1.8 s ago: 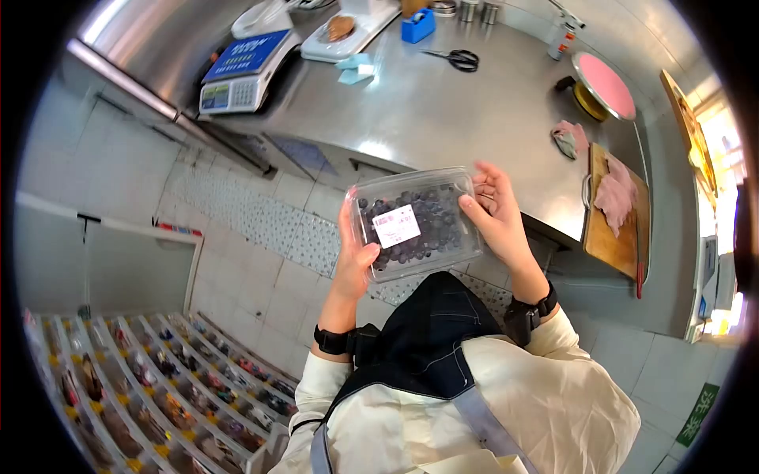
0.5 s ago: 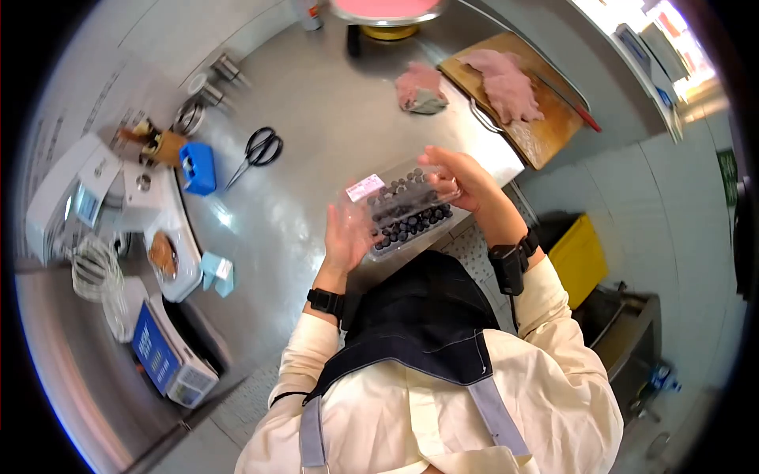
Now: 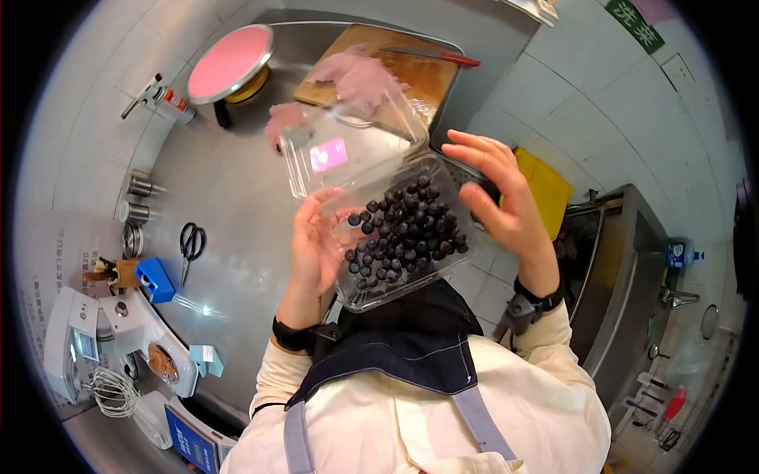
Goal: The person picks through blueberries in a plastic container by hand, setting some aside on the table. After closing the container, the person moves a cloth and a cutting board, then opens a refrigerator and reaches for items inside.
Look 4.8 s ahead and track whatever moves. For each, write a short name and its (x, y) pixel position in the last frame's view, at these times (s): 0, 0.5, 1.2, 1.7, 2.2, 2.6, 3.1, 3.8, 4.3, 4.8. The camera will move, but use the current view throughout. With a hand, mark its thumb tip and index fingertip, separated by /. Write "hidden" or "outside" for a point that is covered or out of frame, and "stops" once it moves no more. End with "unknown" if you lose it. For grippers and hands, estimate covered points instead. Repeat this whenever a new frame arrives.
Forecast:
clear plastic blueberry container: (385, 207) (510, 167) (529, 121) (550, 110) (562, 107) (569, 104) (560, 111) (572, 119) (585, 124) (582, 125)
left hand: (306, 195)/(343, 189) (459, 115)/(480, 135) (497, 76)/(513, 101) (517, 80)/(520, 91) (536, 85)/(530, 85) (546, 82)/(539, 81) (544, 91)/(535, 92) (548, 94)/(539, 91) (575, 103)/(556, 102) (572, 108)/(555, 104)
right hand: (462, 186)/(455, 137) (582, 168)/(577, 149) (543, 127)/(545, 123) (613, 130)/(613, 114) (596, 170)/(592, 160) (588, 141)/(584, 133) (574, 145)/(570, 140) (608, 157)/(603, 145) (599, 147)/(598, 140) (596, 149)/(593, 142)

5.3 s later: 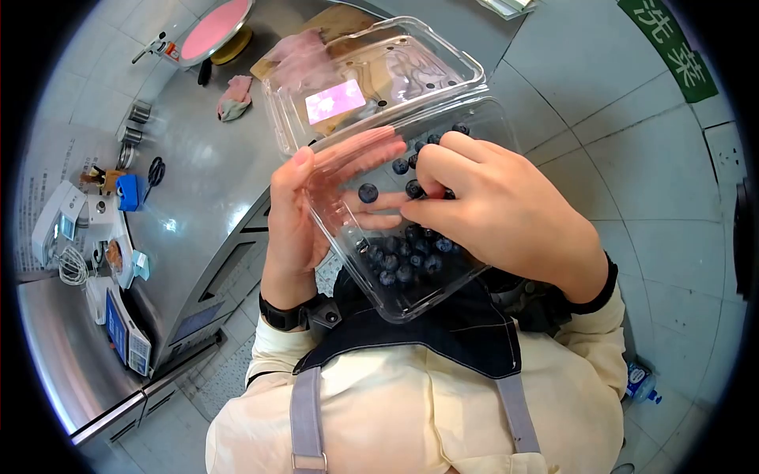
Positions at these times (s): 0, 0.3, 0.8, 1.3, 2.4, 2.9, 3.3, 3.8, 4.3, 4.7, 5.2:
clear plastic blueberry container: (397, 168) (404, 174) (401, 163) (422, 159) (441, 172) (413, 174) (418, 173) (415, 175) (408, 161) (418, 155) (432, 154)
left hand: (300, 138)/(381, 129) (295, 134)/(384, 131) (286, 122)/(376, 122) (337, 110)/(406, 122) (336, 111)/(413, 122) (309, 125)/(389, 127) (320, 124)/(397, 128) (326, 124)/(398, 129) (308, 118)/(383, 120) (321, 100)/(391, 111) (343, 97)/(407, 112)
right hand: (433, 212)/(423, 208) (493, 229)/(502, 207) (586, 230)/(598, 200) (458, 196)/(468, 182) (532, 207)/(529, 184) (520, 225)/(519, 209) (482, 218)/(480, 211) (464, 227)/(460, 209) (547, 239)/(553, 226) (527, 253)/(524, 234) (509, 197)/(519, 186)

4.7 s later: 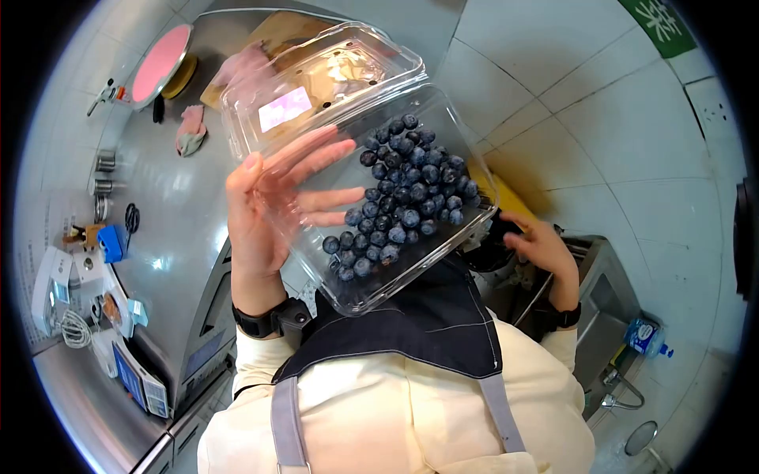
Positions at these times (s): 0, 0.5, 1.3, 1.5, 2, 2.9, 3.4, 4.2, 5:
clear plastic blueberry container: (364, 172) (373, 167) (382, 182) (374, 185) (369, 174) (373, 176) (364, 175) (342, 189) (212, 193)
left hand: (246, 142)/(330, 127) (264, 137)/(346, 125) (254, 159)/(347, 140) (245, 170)/(338, 144) (284, 152)/(350, 137) (292, 147)/(353, 138) (286, 154)/(348, 144) (248, 184)/(308, 160) (187, 217)/(200, 208)
right hand: (509, 237)/(503, 217) (474, 196)/(482, 184) (510, 277)/(519, 220) (545, 271)/(553, 245) (496, 233)/(492, 222) (508, 193)/(507, 184) (459, 212)/(452, 211) (466, 204)/(470, 199) (475, 110)/(468, 94)

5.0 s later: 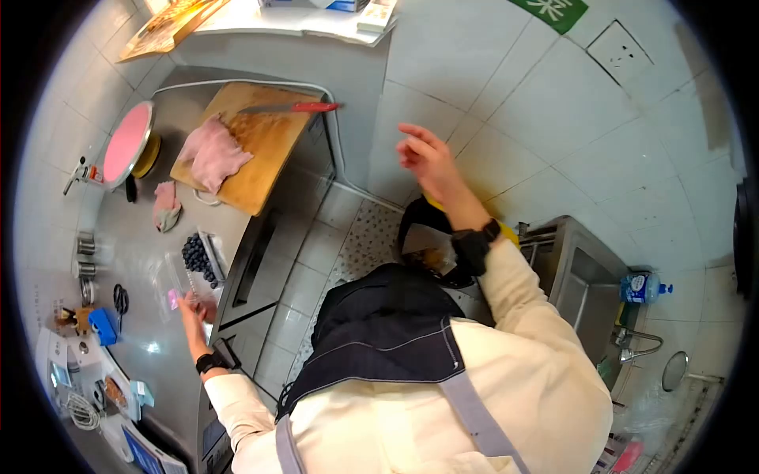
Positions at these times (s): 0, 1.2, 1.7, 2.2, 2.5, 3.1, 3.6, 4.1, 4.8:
clear plastic blueberry container: (192, 268) (183, 274) (183, 274) (226, 235) (321, 211) (339, 212) (336, 219) (331, 217) (346, 223)
left hand: (174, 292)/(184, 283) (332, 229)/(340, 222) (183, 287)/(193, 294) (209, 267)/(197, 259) (282, 246)/(274, 221) (305, 244)/(294, 216) (301, 247)/(293, 222) (298, 244)/(290, 218) (310, 248)/(305, 219)
right hand: (410, 137)/(401, 125) (302, 135)/(305, 136) (417, 214)/(415, 217) (422, 197)/(417, 191) (420, 195)/(415, 188) (402, 209)/(398, 198) (386, 227)/(386, 219) (459, 211)/(450, 196) (380, 230)/(379, 224)

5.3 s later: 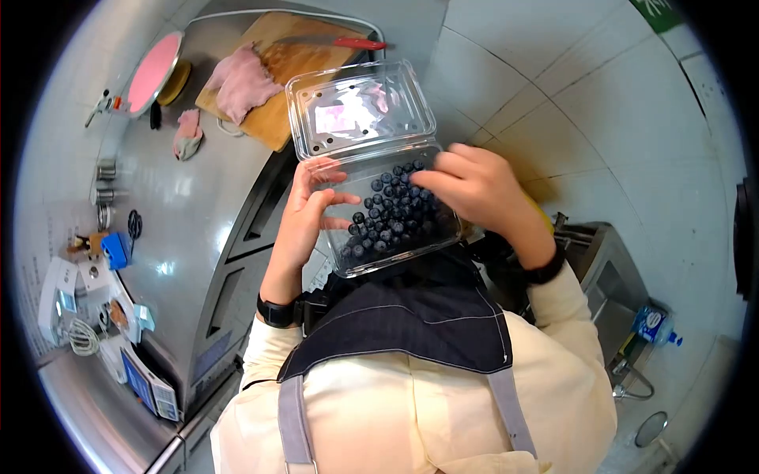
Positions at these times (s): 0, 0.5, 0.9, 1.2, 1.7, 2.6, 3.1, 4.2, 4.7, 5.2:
left hand: (329, 188)/(332, 155) (331, 194)/(331, 159) (327, 196)/(329, 160) (314, 194)/(316, 156) (324, 182)/(325, 147) (321, 180)/(325, 146) (322, 183)/(323, 148) (316, 184)/(320, 147) (316, 184)/(320, 149) (326, 181)/(331, 148)
right hand: (439, 184)/(430, 180) (410, 184)/(415, 182) (430, 186)/(434, 180) (513, 205)/(511, 194) (431, 213)/(422, 202) (432, 210)/(422, 197) (418, 208)/(421, 201) (400, 191)/(394, 189) (411, 206)/(403, 205) (414, 215)/(415, 206)

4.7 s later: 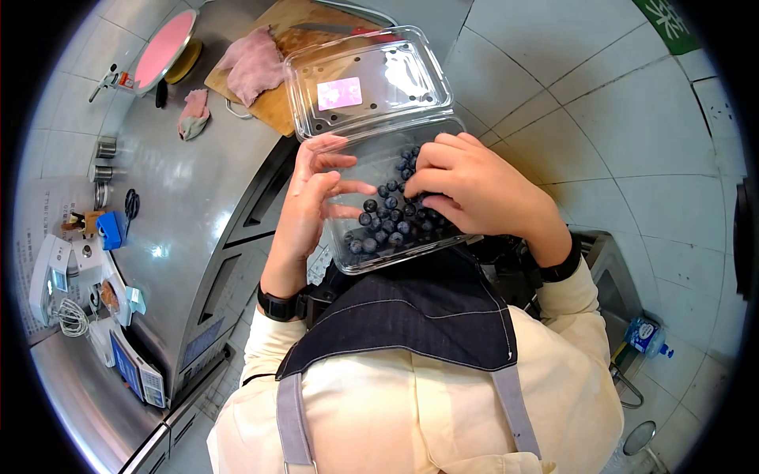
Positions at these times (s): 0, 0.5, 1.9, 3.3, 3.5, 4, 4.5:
clear plastic blueberry container: (382, 152) (392, 154) (389, 136) (406, 142) (397, 146) (388, 155) (375, 144)
left hand: (334, 169)/(339, 134) (344, 167)/(350, 134) (334, 147)/(341, 114) (358, 155)/(364, 121) (349, 158)/(354, 125) (341, 168)/(346, 137) (320, 160)/(329, 126)
right hand: (429, 198)/(422, 196) (431, 208)/(433, 198) (527, 197)/(521, 179) (426, 216)/(426, 214) (419, 214)/(414, 212) (410, 216)/(407, 212) (542, 236)/(540, 215)

